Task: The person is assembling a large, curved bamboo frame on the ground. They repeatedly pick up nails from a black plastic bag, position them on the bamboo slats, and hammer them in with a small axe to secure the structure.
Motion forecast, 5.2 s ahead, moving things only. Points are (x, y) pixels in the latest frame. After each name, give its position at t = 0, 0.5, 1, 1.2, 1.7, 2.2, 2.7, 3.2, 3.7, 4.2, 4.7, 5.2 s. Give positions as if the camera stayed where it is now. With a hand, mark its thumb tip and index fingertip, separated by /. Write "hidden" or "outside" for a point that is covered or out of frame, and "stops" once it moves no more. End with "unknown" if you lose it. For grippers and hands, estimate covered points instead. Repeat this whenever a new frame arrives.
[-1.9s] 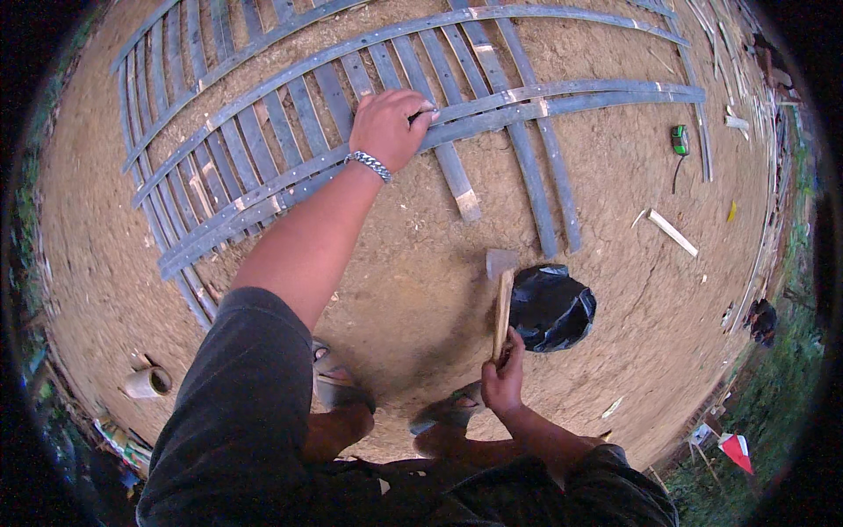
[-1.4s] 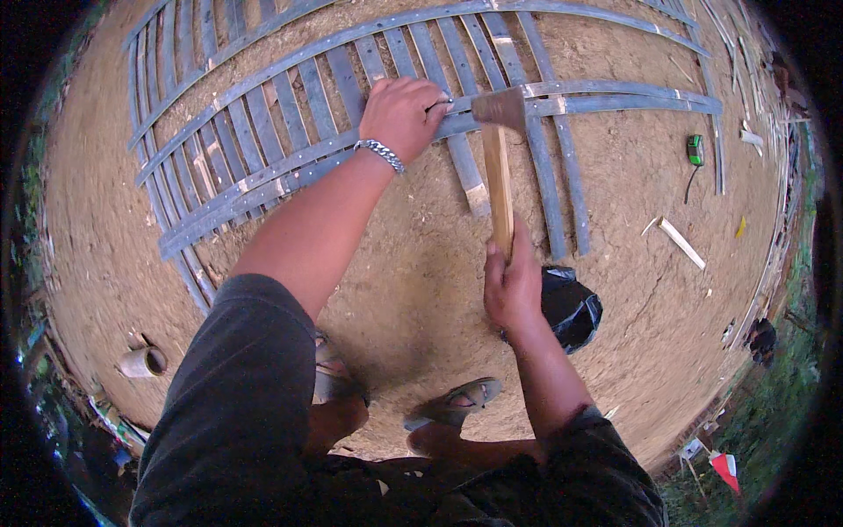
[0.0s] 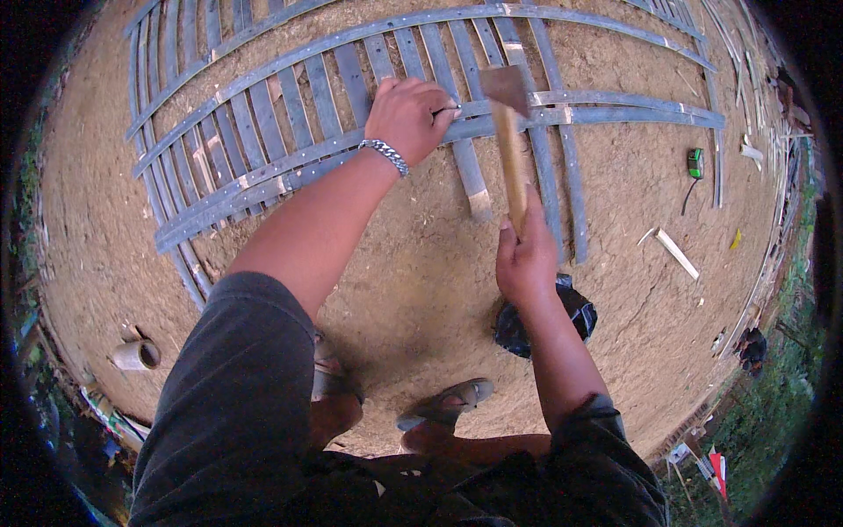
small axe with wooden handle: (510, 142) (509, 151) (496, 134) (564, 134) (492, 139) (591, 183) (486, 131) (541, 224) (457, 309) (455, 321) (473, 361) (473, 361)
left hand: (451, 115)/(445, 107) (403, 64)/(375, 44) (409, 71)/(387, 43) (409, 72)/(388, 42) (412, 73)/(389, 42) (410, 71)/(391, 44) (410, 71)/(389, 44) (410, 67)/(389, 43) (412, 57)/(385, 37) (519, 271)/(533, 243) (450, 180)/(432, 157) (484, 189)/(439, 158)
right hand: (507, 224)/(528, 180) (505, 229)/(524, 189) (502, 218)/(522, 179) (514, 215)/(537, 177) (506, 218)/(520, 182) (515, 215)/(528, 179) (510, 210)/(523, 173) (502, 288)/(526, 258) (449, 355)/(463, 323) (441, 359)/(448, 330) (545, 329)/(549, 313) (524, 311)/(532, 296)

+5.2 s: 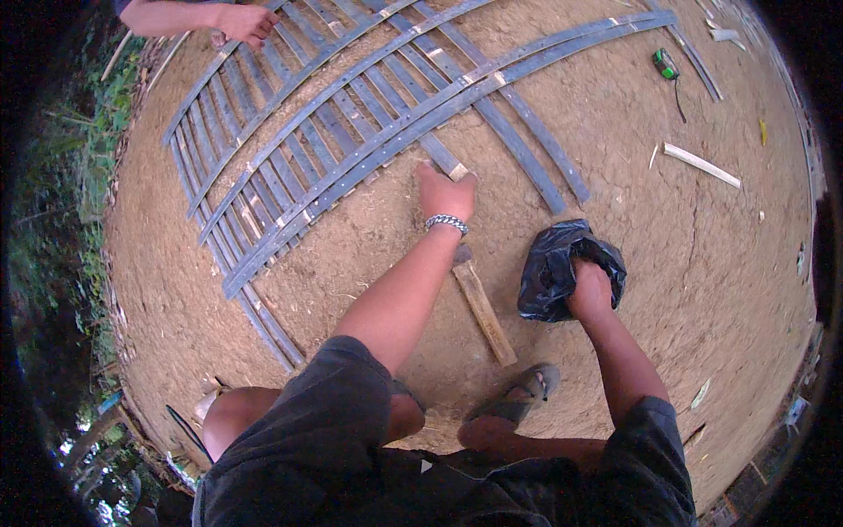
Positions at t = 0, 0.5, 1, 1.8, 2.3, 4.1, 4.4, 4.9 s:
small axe with wooden handle: (478, 303) (478, 303) (478, 303) (478, 303) (478, 303) (481, 252) (448, 134) (441, 139)
left hand: (470, 173)/(424, 163) (462, 185)/(435, 168) (480, 177)/(451, 171) (469, 191)/(452, 190) (539, 262)/(539, 239) (424, 132)/(419, 131) stops
right hand: (564, 281)/(568, 265) (564, 278)/(568, 262) (567, 283)/(571, 264) (575, 287)/(578, 268) (572, 261)/(576, 253) (486, 307)/(499, 270) (483, 202)/(490, 166) (484, 201)/(487, 164)

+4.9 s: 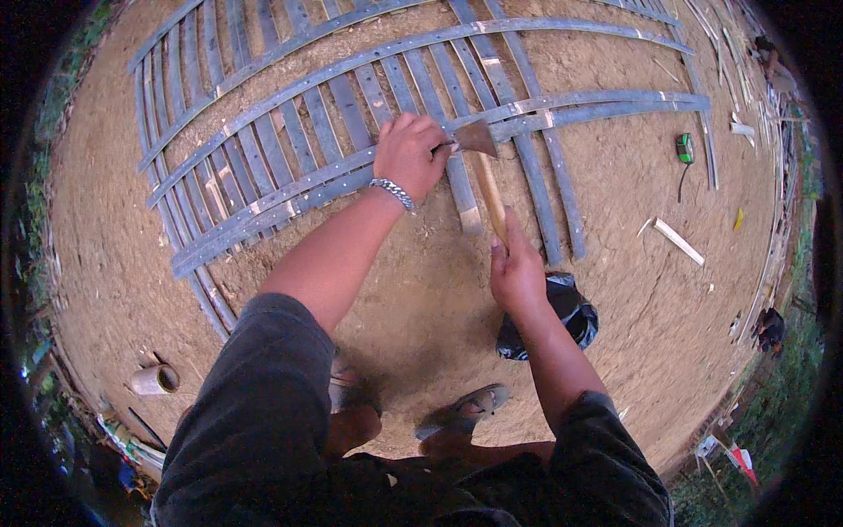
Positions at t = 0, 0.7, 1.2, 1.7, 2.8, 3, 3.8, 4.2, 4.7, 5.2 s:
small axe with wooden handle: (485, 178) (504, 174) (551, 174) (496, 172) (609, 215) (679, 255) (599, 291) (607, 312) stops
short bamboo slat piece: (462, 194) (462, 194) (462, 194) (462, 194) (462, 194) (462, 194) (462, 194) (452, 176) (472, 237) (473, 244)
left hand: (447, 149)/(440, 145) (444, 150)/(441, 140) (415, 122)/(409, 89) (420, 124)/(413, 88) (416, 119)/(410, 88) (415, 119)/(402, 90) (332, 213)/(328, 173) (395, 177)/(407, 129) (445, 163)/(449, 99) (450, 162)/(453, 104)
right hand: (495, 241)/(509, 205) (505, 241)/(522, 202) (506, 241)/(524, 205) (502, 237)/(515, 206) (579, 262)/(584, 252) (649, 298)/(653, 281) (586, 295)/(608, 268) (444, 231)/(452, 190) (466, 276)/(485, 236) (468, 174)/(486, 157)

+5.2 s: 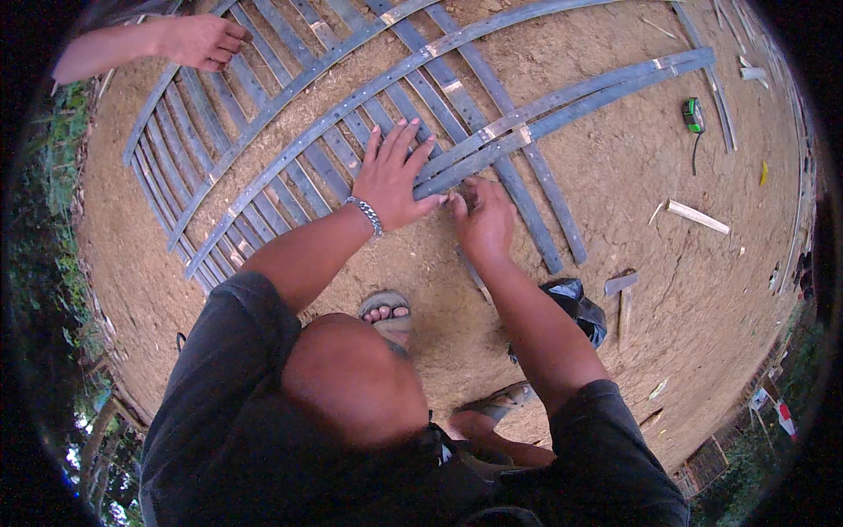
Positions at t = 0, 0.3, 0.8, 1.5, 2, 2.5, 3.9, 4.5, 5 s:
left hand: (439, 196)/(428, 137) (439, 196)/(434, 139) (438, 195)/(435, 138) (430, 183)/(412, 141) (415, 167)/(408, 136) (413, 242)/(409, 214) (422, 267)/(423, 248) (448, 301)/(452, 286) (441, 172)/(433, 166)
right hand: (460, 201)/(475, 179) (472, 185)/(491, 170) (474, 183)/(489, 172) (473, 266)/(486, 246) (565, 338)/(568, 326) (547, 311)/(552, 300) (490, 241)/(492, 232) (450, 299)/(452, 291) (487, 310)/(496, 276)

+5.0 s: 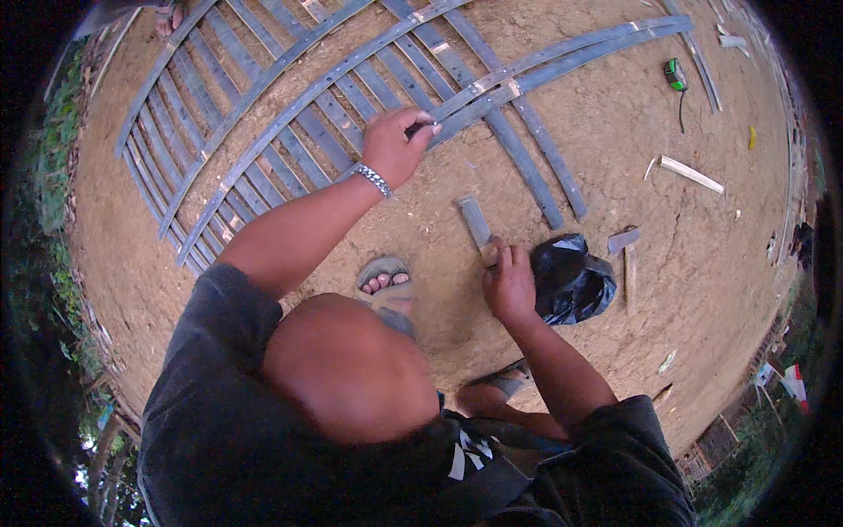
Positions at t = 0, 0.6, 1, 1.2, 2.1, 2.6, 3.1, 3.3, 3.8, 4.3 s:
small axe with wooden handle: (630, 263) (630, 263) (625, 258) (624, 259) (478, 141) (492, 140) (479, 144) (490, 133) (562, 146) (480, 146)
left hand: (436, 130)/(428, 126) (424, 120)/(417, 112) (426, 118)/(420, 113) (428, 117)/(423, 114) (434, 123)/(431, 118) (437, 125)/(432, 119) (433, 128)/(431, 119) (412, 121)/(412, 100) (406, 122)/(409, 85) (407, 122)/(408, 87)
right hand: (491, 276)/(498, 239) (516, 311)/(529, 281) (617, 287)/(633, 279) (617, 290)/(628, 286) (503, 197)/(509, 166) (506, 198)/(511, 164) (509, 200)/(511, 166) (509, 197)/(514, 160) (511, 192)/(518, 158) (509, 199)/(513, 169)

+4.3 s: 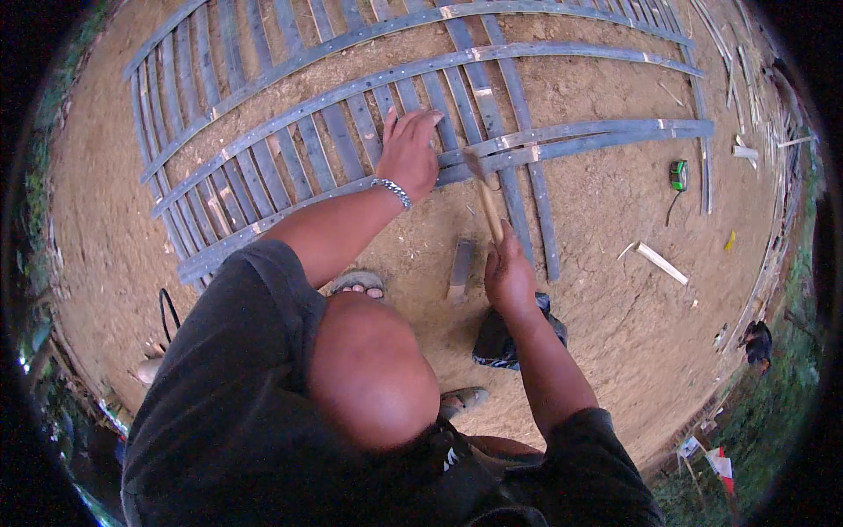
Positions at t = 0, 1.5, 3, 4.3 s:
small axe with wooden handle: (485, 195) (630, 353) (576, 290) (492, 207)
left hand: (423, 149)/(436, 116) (461, 181)/(472, 166) (452, 164)/(448, 154) (449, 174)/(450, 168)
right hand: (494, 249)/(506, 223) (598, 343)/(603, 341) (520, 315)/(530, 305) (484, 266)/(501, 235)

